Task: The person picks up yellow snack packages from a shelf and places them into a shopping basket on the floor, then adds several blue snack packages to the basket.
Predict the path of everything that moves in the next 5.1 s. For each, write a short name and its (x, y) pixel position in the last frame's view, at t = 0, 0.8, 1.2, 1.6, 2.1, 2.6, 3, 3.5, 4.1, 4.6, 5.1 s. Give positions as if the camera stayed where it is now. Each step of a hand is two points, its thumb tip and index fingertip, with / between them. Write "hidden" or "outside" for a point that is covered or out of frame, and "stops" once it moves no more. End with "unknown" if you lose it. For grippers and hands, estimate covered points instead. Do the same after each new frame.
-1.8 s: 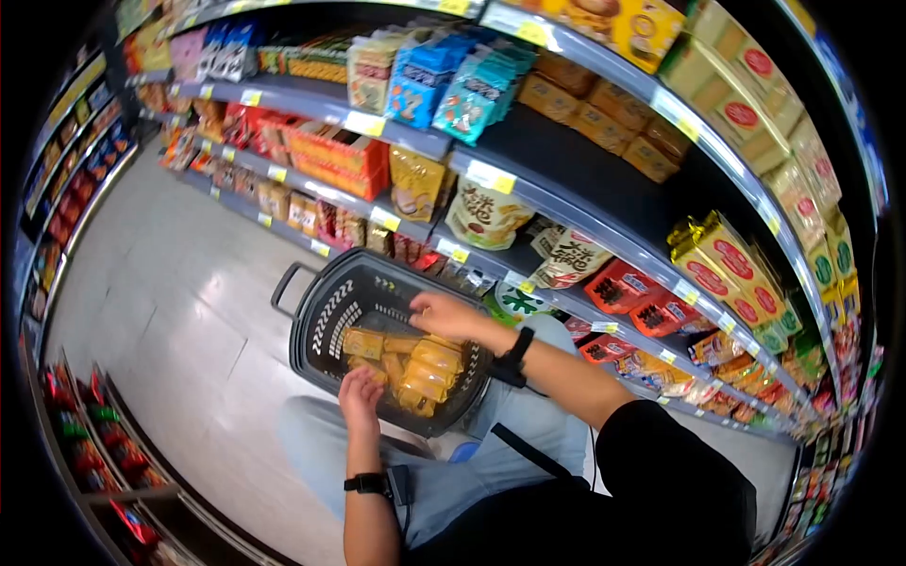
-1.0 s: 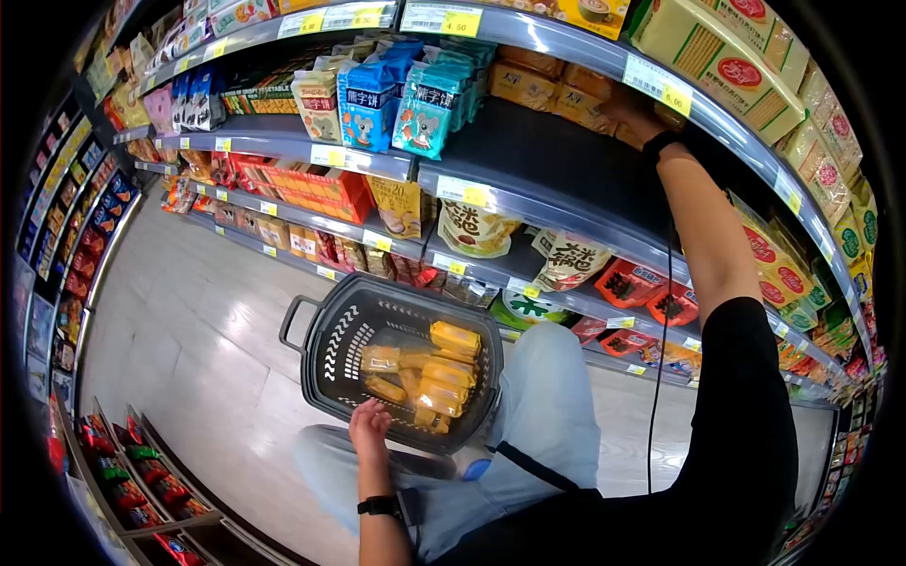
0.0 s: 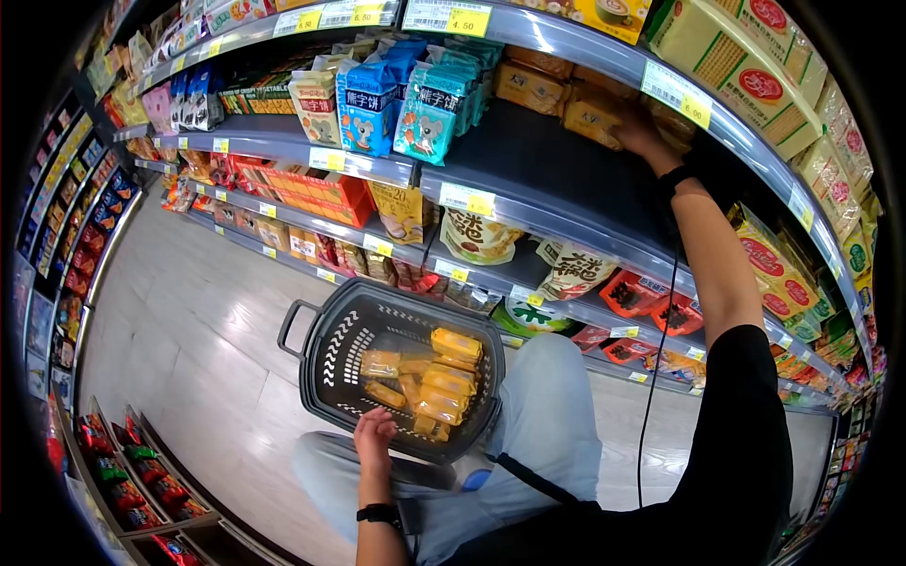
bunch of yellow snack packs: (595, 115) (582, 125) (442, 319) (385, 400) (377, 381) stops
bunch of yellow snack packs: (675, 133) (675, 133) (675, 133) (675, 133) (675, 133) (675, 133) (655, 136) (659, 136) (647, 148) (599, 157) (406, 380)
left hand: (376, 413)/(379, 407) (373, 411)/(378, 404) (365, 412)/(370, 405) (356, 417)/(361, 408) (366, 414)/(369, 406) (371, 410)/(375, 403) (373, 407)/(376, 403) (376, 409)/(380, 403) (376, 409)/(379, 404) (369, 411)/(373, 406) (348, 416)/(349, 407)
right hand: (613, 126)/(613, 98) (593, 147)/(600, 97) (434, 350)/(441, 299) (383, 408)/(382, 397) (486, 209)/(480, 207) (654, 116)/(664, 87) (658, 109)/(667, 87) (689, 122)/(688, 88) (647, 155)/(639, 111) (611, 177)/(593, 112) (410, 403)/(382, 367)

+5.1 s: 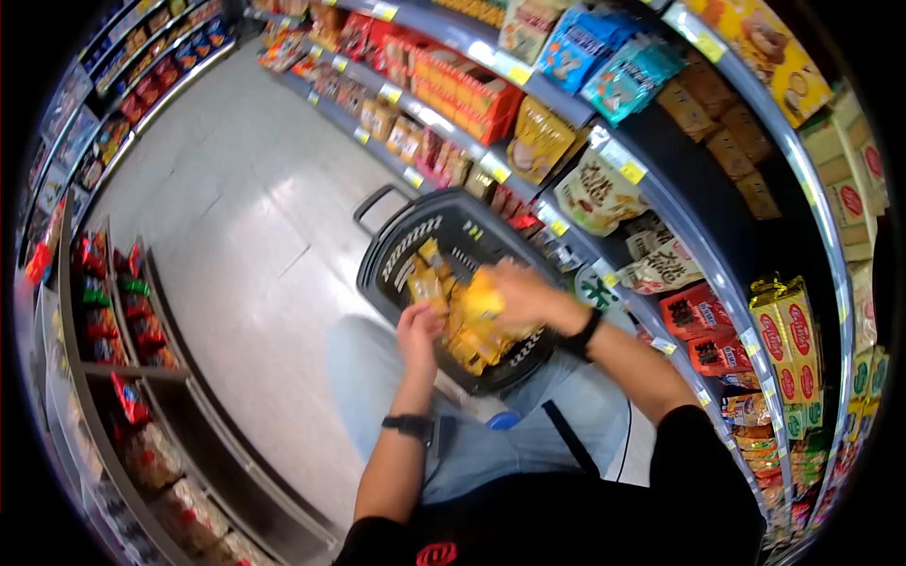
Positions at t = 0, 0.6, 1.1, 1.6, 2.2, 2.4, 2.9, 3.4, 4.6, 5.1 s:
bunch of yellow snack packs: (484, 299) (468, 321) (481, 332) stops
left hand: (425, 308)/(427, 301) (428, 311)/(430, 303) (425, 316)/(426, 307) (420, 324)/(425, 317) (407, 326)/(414, 320) (410, 325)/(417, 318) (406, 326)/(414, 322) (415, 334)/(418, 328) (416, 332)/(421, 324) unknown
right hand: (499, 317)/(487, 271) (487, 321)/(480, 297) (619, 296)/(606, 292) (646, 335)/(632, 329) (590, 287)/(580, 287) (590, 289)/(580, 290) (584, 290)/(571, 288) (583, 291)/(571, 290) stops

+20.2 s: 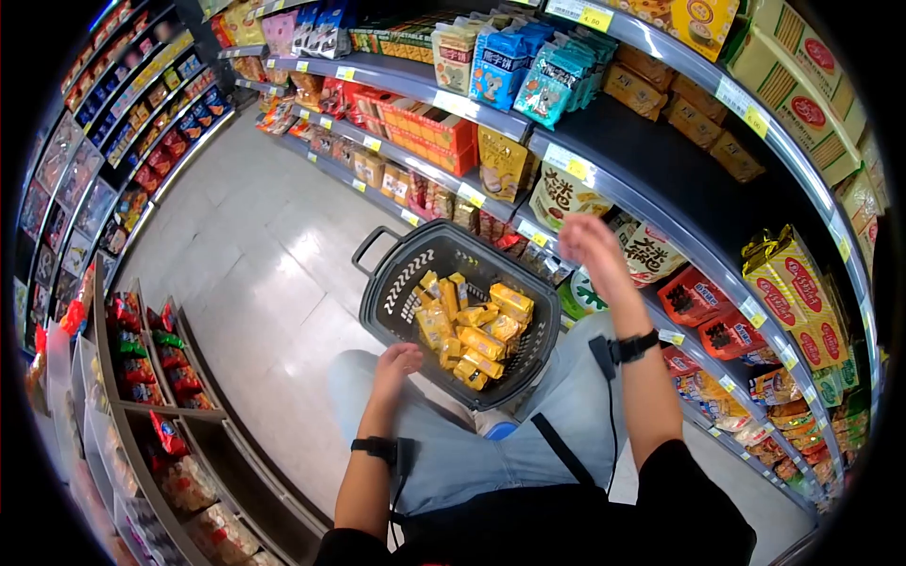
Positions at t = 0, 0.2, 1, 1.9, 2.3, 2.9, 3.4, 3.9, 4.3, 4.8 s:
bunch of teal koala biscuit bags: (548, 89) (548, 89) (551, 85) (471, 284) (480, 323) (491, 331) stops
bunch of blue koala biscuit bags: (495, 72) (495, 72) (495, 72) (495, 72) (495, 72) (500, 69) (507, 70) (508, 68) (506, 86) (458, 322)
right hand: (576, 224)/(569, 216) (568, 115)/(583, 102) (546, 81)/(571, 74) (477, 280)/(492, 236) (487, 331)/(486, 289) (497, 72)/(545, 56) (491, 67)/(529, 56) (490, 72)/(542, 54) (489, 99)/(525, 65) (445, 319)/(465, 293)

